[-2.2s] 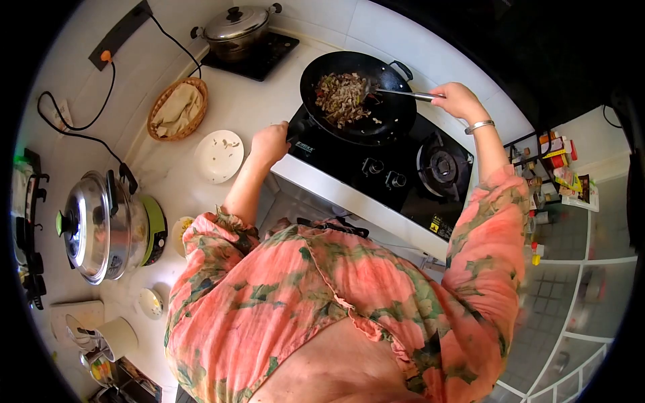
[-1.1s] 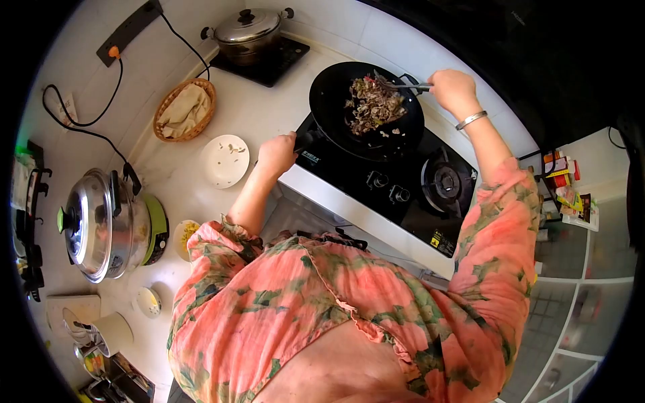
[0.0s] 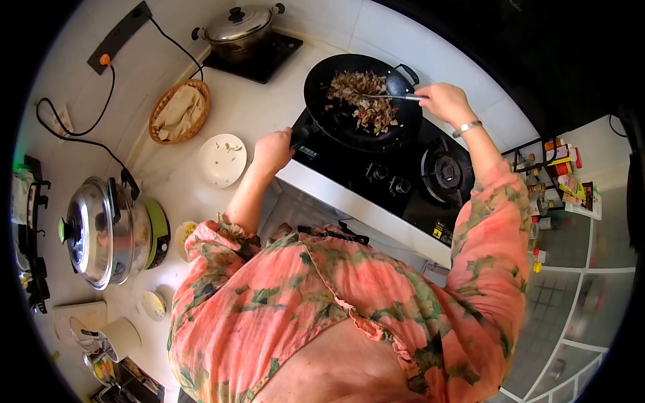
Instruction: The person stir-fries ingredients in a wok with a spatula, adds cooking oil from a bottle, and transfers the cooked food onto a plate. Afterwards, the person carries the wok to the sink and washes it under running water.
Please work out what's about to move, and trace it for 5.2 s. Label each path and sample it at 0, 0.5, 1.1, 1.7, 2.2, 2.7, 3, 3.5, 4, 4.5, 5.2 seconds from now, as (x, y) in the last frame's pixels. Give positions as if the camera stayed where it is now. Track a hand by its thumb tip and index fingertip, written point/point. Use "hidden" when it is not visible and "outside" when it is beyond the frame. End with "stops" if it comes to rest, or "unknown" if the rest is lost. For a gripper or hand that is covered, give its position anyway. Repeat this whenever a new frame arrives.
metal spatula: (389, 97) (416, 127) (390, 129) (398, 141) (393, 133) (384, 139) (412, 138) (403, 125) (372, 115) (417, 117) (424, 112)
right hand: (427, 96)/(423, 90) (454, 151)/(448, 143) (421, 163)/(417, 150) (418, 174)/(417, 163) (408, 168)/(410, 155) (408, 179)/(407, 165) (419, 182)/(421, 168) (413, 165)/(413, 154) (392, 147)/(393, 134) (434, 170)/(427, 166) (458, 159)/(455, 145)

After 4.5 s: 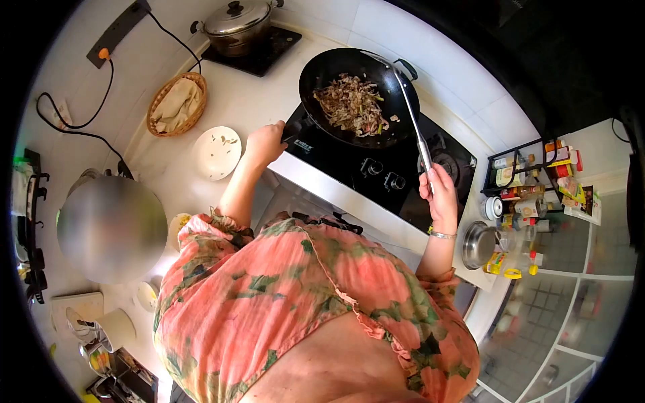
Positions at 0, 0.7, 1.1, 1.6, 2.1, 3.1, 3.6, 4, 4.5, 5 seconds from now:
metal spatula: (411, 113) (418, 107) (418, 124) (365, 93) (384, 93) (361, 89) (393, 92) (401, 119) (376, 124) (409, 139)
right hand: (427, 167)/(420, 163) (451, 157)/(450, 142) (468, 131)/(458, 115) (400, 89)/(392, 87) (421, 86)/(412, 83) (389, 97)/(388, 96) (429, 101)/(427, 93) (430, 130)/(424, 126) (413, 148)/(407, 138) (435, 164)/(431, 154)

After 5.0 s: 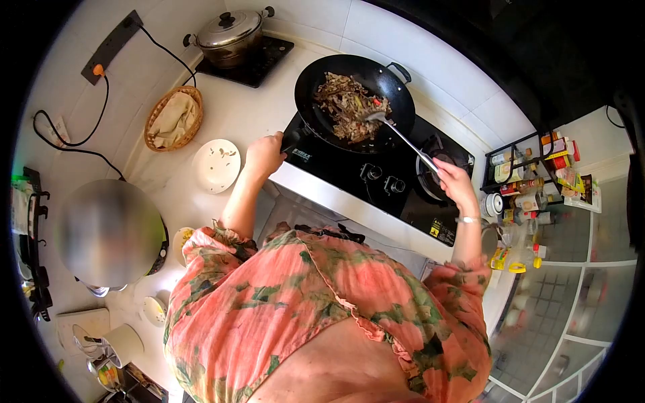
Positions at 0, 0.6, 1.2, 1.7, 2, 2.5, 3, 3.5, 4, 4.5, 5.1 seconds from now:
metal spatula: (407, 142) (367, 102) (395, 145) (386, 130) (377, 132) (383, 142) (409, 142) (417, 113) (409, 125) (375, 73) (407, 119)
right hand: (434, 165)/(430, 155) (395, 129)/(393, 119) (411, 180)/(409, 170) (395, 154)/(398, 143) (395, 165)/(397, 152) (404, 174)/(404, 160) (430, 181)/(429, 169) (443, 169)/(443, 164) (446, 107)/(438, 96) (409, 63)/(409, 65) (441, 86)/(433, 84)

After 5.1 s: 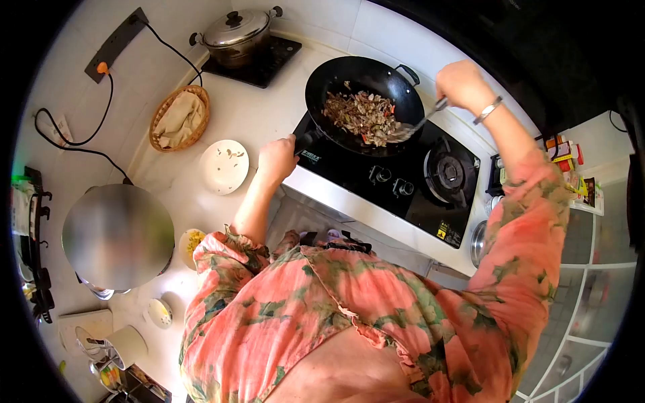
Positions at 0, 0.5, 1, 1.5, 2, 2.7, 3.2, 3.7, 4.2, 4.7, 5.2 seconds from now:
metal spatula: (420, 123) (382, 124) (406, 94) (413, 123) (399, 128) (411, 135) (401, 130) (413, 120) (372, 104) (421, 114) (386, 96)
right hand: (454, 92)/(446, 89) (416, 112)/(411, 105) (434, 93)/(434, 90) (446, 137)/(438, 132) (431, 153)/(424, 138) (433, 161)/(432, 150) (426, 157)/(425, 144) (429, 150)/(428, 138) (390, 136)/(387, 126) (462, 133)/(461, 122) (426, 85)/(418, 82)

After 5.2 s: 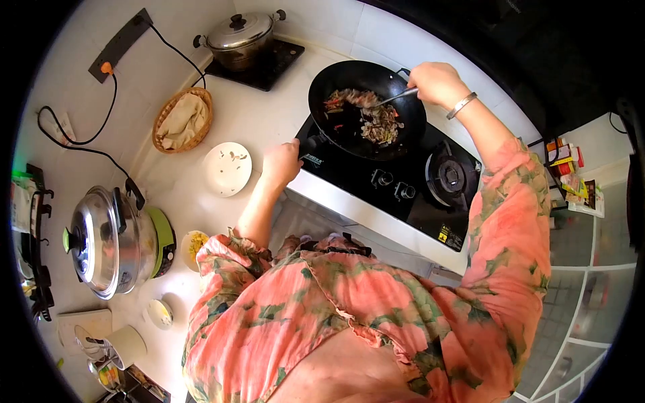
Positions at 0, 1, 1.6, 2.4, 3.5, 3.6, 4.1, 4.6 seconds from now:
metal spatula: (389, 100) (418, 128) (408, 92) (406, 137) (399, 149) (402, 153) (404, 160) (404, 160)
left hand: (299, 159)/(294, 146) (299, 161)/(293, 149) (299, 160)/(293, 147) (300, 161)/(294, 147) (302, 161)/(297, 148) (303, 161)/(297, 147) (306, 162)/(300, 145) (361, 213)/(361, 207)
right hand: (429, 90)/(420, 86) (459, 103)/(445, 98) (434, 97)/(432, 91) (438, 160)/(431, 147) (419, 176)/(418, 165) (428, 176)/(425, 168) (407, 223)/(404, 220) (414, 261)/(412, 262)

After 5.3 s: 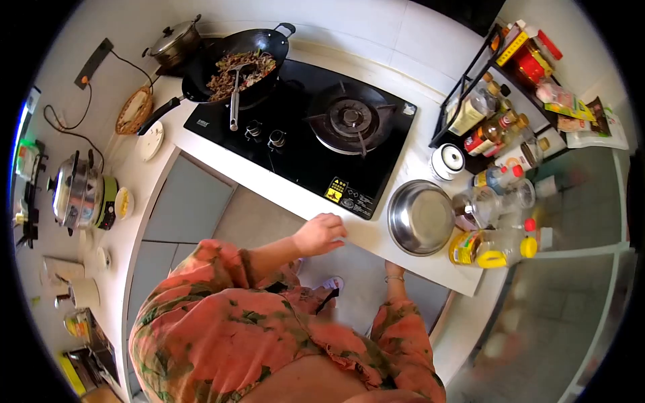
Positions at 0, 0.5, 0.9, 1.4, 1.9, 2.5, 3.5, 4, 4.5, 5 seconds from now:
left hand: (339, 241)/(341, 233) (358, 249)/(367, 241) (357, 248)/(365, 240) (357, 247)/(366, 241) (357, 246)/(364, 241) (356, 248)/(362, 241) (220, 247)/(225, 241) (211, 238)/(216, 233) (177, 225)/(180, 222) (177, 211)/(179, 207)
right hand: (392, 242)/(398, 236) (407, 242)/(413, 238) (408, 246)/(414, 242) (405, 247)/(411, 243) (403, 248)/(410, 243) (389, 240)/(395, 235) (420, 355)/(420, 361) (351, 293)/(360, 297) (271, 157)/(272, 169) (232, 92)/(226, 103)

